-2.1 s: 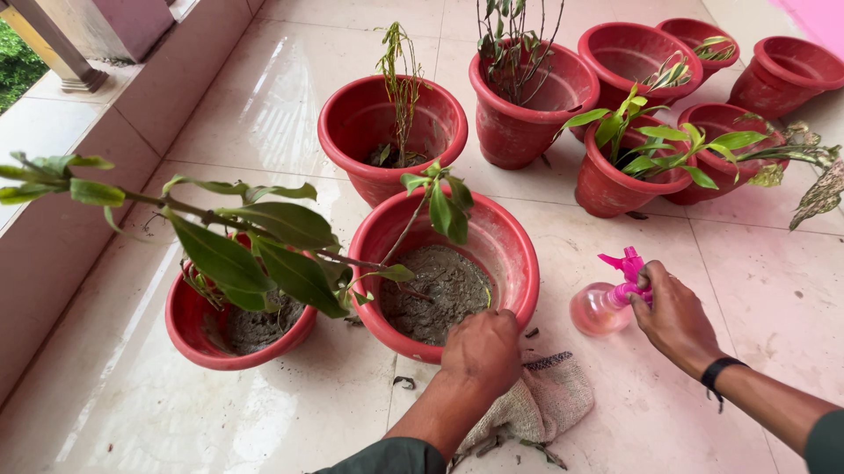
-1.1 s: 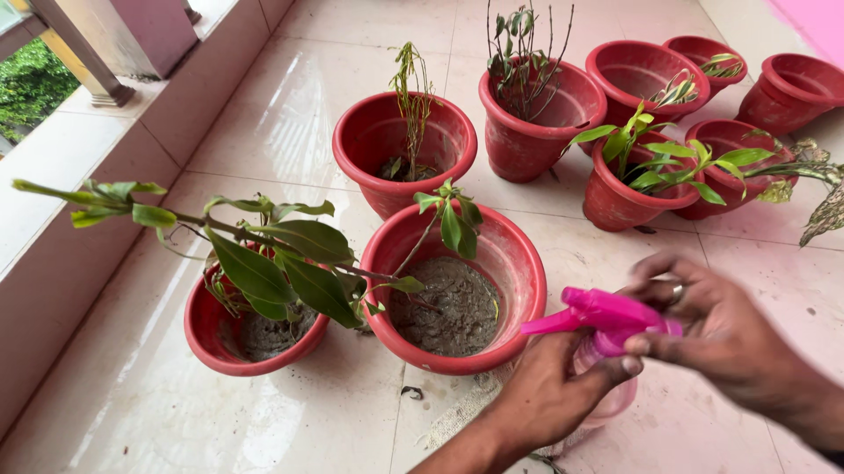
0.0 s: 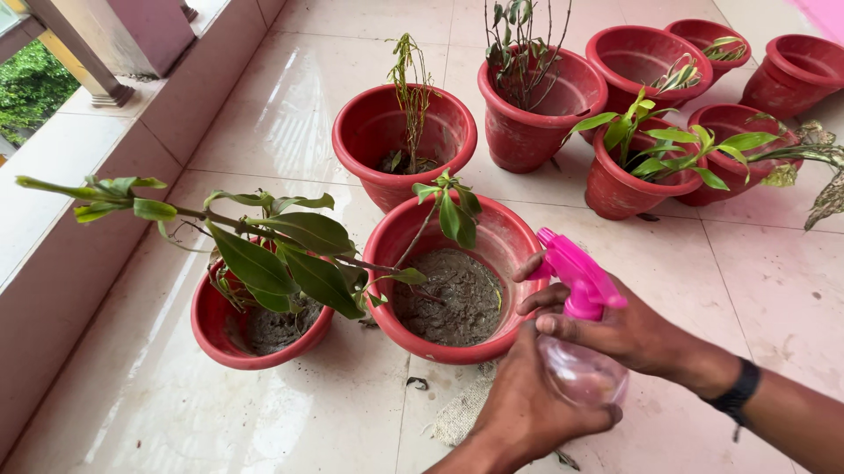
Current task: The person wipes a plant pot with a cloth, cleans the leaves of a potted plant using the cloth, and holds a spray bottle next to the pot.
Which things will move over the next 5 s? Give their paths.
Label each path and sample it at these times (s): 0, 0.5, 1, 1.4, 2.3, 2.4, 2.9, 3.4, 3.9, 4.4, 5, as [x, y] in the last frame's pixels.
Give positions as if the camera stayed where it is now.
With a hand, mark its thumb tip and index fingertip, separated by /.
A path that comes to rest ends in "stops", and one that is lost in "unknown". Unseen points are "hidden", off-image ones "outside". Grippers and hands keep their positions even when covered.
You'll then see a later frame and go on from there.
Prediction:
pink spray bottle: [582, 323] [560, 355] [548, 393] [544, 393] [536, 366] [539, 364] [534, 361] [541, 368] [550, 377] [557, 366] [586, 374]
red pot with tall leafy plant: [455, 278] [454, 274] [450, 265] stops
left hand: [616, 417]/[554, 319] [450, 325]/[452, 330] [439, 319]/[438, 324] [452, 324]/[458, 322] [447, 319]/[460, 323] [444, 316]/[458, 322] [434, 313]/[440, 318] [434, 311]/[440, 315] [440, 311]/[454, 324] [440, 307]/[451, 316] [444, 315]/[443, 321]
right hand: [544, 321]/[523, 271] [535, 334]/[516, 289] [503, 361]/[492, 354] [485, 350]/[473, 321] [496, 319]/[480, 313] [493, 315]/[482, 317] [491, 319]/[481, 320] [490, 323]/[472, 282] [490, 329]/[485, 328] [510, 325]/[496, 323] [514, 321]/[520, 338]

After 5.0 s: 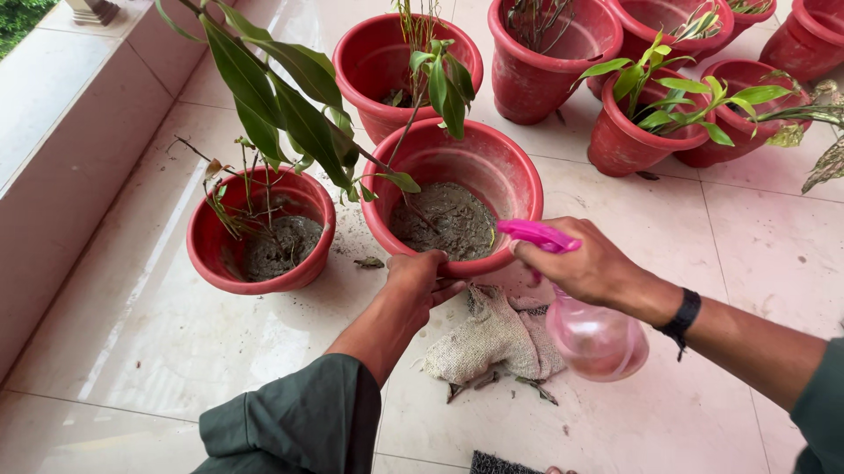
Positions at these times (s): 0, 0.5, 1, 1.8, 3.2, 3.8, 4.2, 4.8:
pink spray bottle: [578, 300] [570, 278] [579, 283] [568, 285] [579, 276] [577, 272] stops
red pot with tall leafy plant: [451, 198] [448, 202] [443, 211] [436, 209] [423, 217] [418, 211] [410, 208] [447, 223]
left hand: [443, 253]/[441, 260] [410, 244]/[405, 244] [402, 253]/[376, 244] [431, 270]/[422, 273] [406, 273]/[372, 271] [378, 259]/[364, 240] [384, 259]/[364, 244] [389, 251]/[375, 232]
right hand: [512, 250]/[517, 269] [527, 251]/[511, 239] [524, 251]/[518, 245] [498, 251]/[501, 253] [508, 236]/[504, 225] [505, 236]/[517, 244] [509, 234]/[509, 235] [505, 228]/[499, 214]

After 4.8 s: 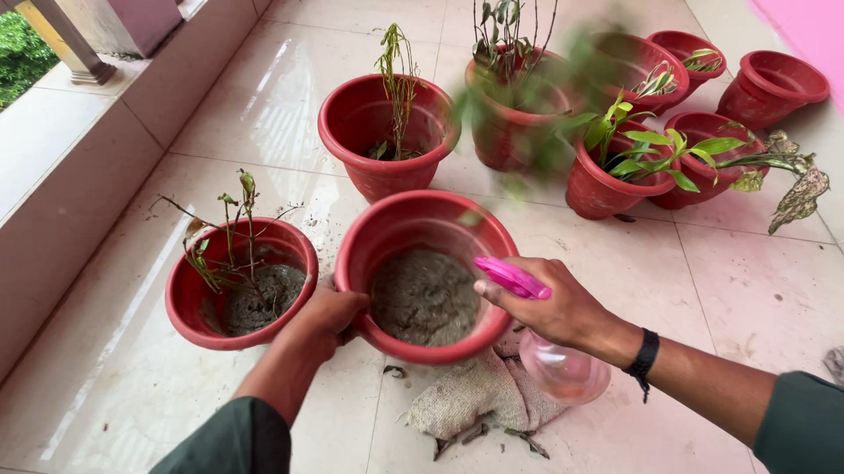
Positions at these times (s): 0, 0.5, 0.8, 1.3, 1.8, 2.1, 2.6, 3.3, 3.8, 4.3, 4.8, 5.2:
pink spray bottle: [546, 332] [568, 337] [567, 344] [566, 352] [570, 350] [569, 343] [561, 338] [577, 340] [565, 337] [550, 343] [557, 344] [562, 343]
red pot with tall leafy plant: [427, 276] [427, 276] [426, 279] [428, 275] [422, 274] [419, 271] [420, 266] [421, 265] [417, 269] [413, 263] stops
left hand: [368, 306]/[355, 285] [367, 290]/[354, 287] [355, 297]/[336, 286] [430, 337]/[411, 353] [410, 330]/[381, 329] [408, 324]/[375, 328] [403, 321]/[372, 316] [391, 320]/[358, 305] [392, 320]/[374, 312] [390, 322]/[364, 310] [388, 312]/[367, 312] [374, 314]/[339, 301]
right hand: [479, 291]/[475, 274] [502, 293]/[505, 292] [504, 302]/[510, 308] [497, 311]/[512, 323] [503, 308]/[505, 307] [501, 298]/[508, 302] [496, 300]/[512, 306] [506, 298]/[531, 310] [494, 297]/[502, 295] [484, 301]/[499, 307] [486, 303]/[500, 309] [490, 301]/[516, 312]

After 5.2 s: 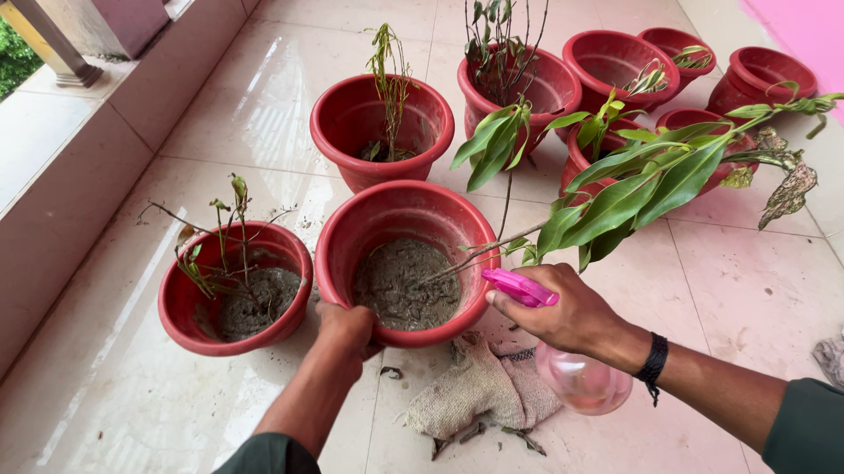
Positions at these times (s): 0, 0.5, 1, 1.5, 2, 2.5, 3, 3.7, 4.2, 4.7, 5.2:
pink spray bottle: [562, 342] [573, 346] [578, 346] [568, 345] [575, 349] [581, 348] [591, 359] [593, 348] [589, 341] [570, 333] [567, 336]
left hand: [372, 314]/[337, 302] [354, 303]/[320, 282] [375, 305]/[305, 256] [407, 324]/[372, 328] [393, 303]/[383, 302] [420, 305]/[411, 318] [418, 310]/[419, 317] [407, 308]/[384, 313] [377, 286]/[360, 289] [414, 301]/[407, 305] [381, 301]/[370, 299]
right hand: [489, 301]/[515, 312] [501, 306]/[510, 291] [509, 306]/[523, 294] [498, 305]/[516, 302] [506, 308]/[513, 293] [529, 319]/[526, 301] [535, 322]/[535, 302] [527, 308]/[540, 297] [521, 309]/[547, 319] [501, 294]/[521, 303] [502, 294]/[530, 307]

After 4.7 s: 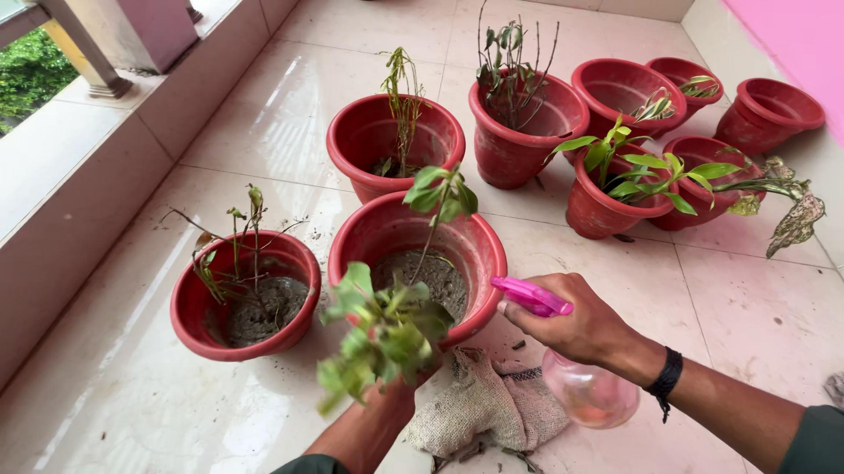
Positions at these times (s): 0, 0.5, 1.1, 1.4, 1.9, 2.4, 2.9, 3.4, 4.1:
pink spray bottle: [571, 353] [569, 355] [565, 350] [561, 346] [560, 346] [532, 335] [520, 340] [535, 337] [541, 341]
left hand: [417, 315]/[409, 319] [384, 314]/[373, 312] [389, 316]/[379, 313] [421, 329]/[393, 339] [402, 319]/[391, 320] [397, 310]/[392, 312] [412, 314]/[374, 313] [407, 315]/[373, 313] [396, 310]/[349, 294]
right hand: [503, 311]/[523, 321] [504, 311]/[532, 325] [503, 304]/[516, 319] [494, 304]/[519, 316] [495, 306]/[510, 312] [466, 300]/[458, 269] [453, 302]/[456, 297] [466, 294]/[478, 304] [470, 305]/[475, 300]

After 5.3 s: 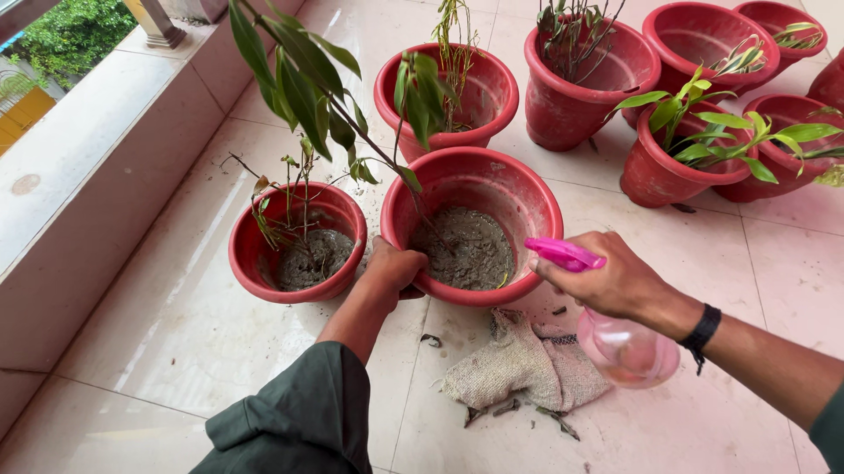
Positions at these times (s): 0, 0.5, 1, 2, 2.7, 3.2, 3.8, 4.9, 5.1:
pink spray bottle: [607, 313] [600, 299] [598, 308] [625, 307] [615, 312] [614, 316] [613, 315] [607, 305] [609, 312]
red pot with tall leafy plant: [471, 226] [467, 226] [472, 224] [462, 220] [456, 225] [461, 224] [460, 224] [451, 226] [451, 224]
left hand: [425, 262]/[398, 241] [460, 282]/[430, 286] [431, 266]/[418, 258] [432, 271]/[392, 263] [435, 269]/[402, 267] [422, 266]/[393, 250] [432, 274]/[399, 267] [441, 273]/[407, 280] [435, 276]/[400, 273]
right hand: [538, 268]/[559, 287] [538, 254]/[539, 236] [531, 264]/[549, 283] [558, 258]/[573, 279] [545, 264]/[571, 288] [538, 273]/[562, 295] [541, 268]/[565, 290] [539, 261]/[562, 278] [538, 264]/[569, 289]

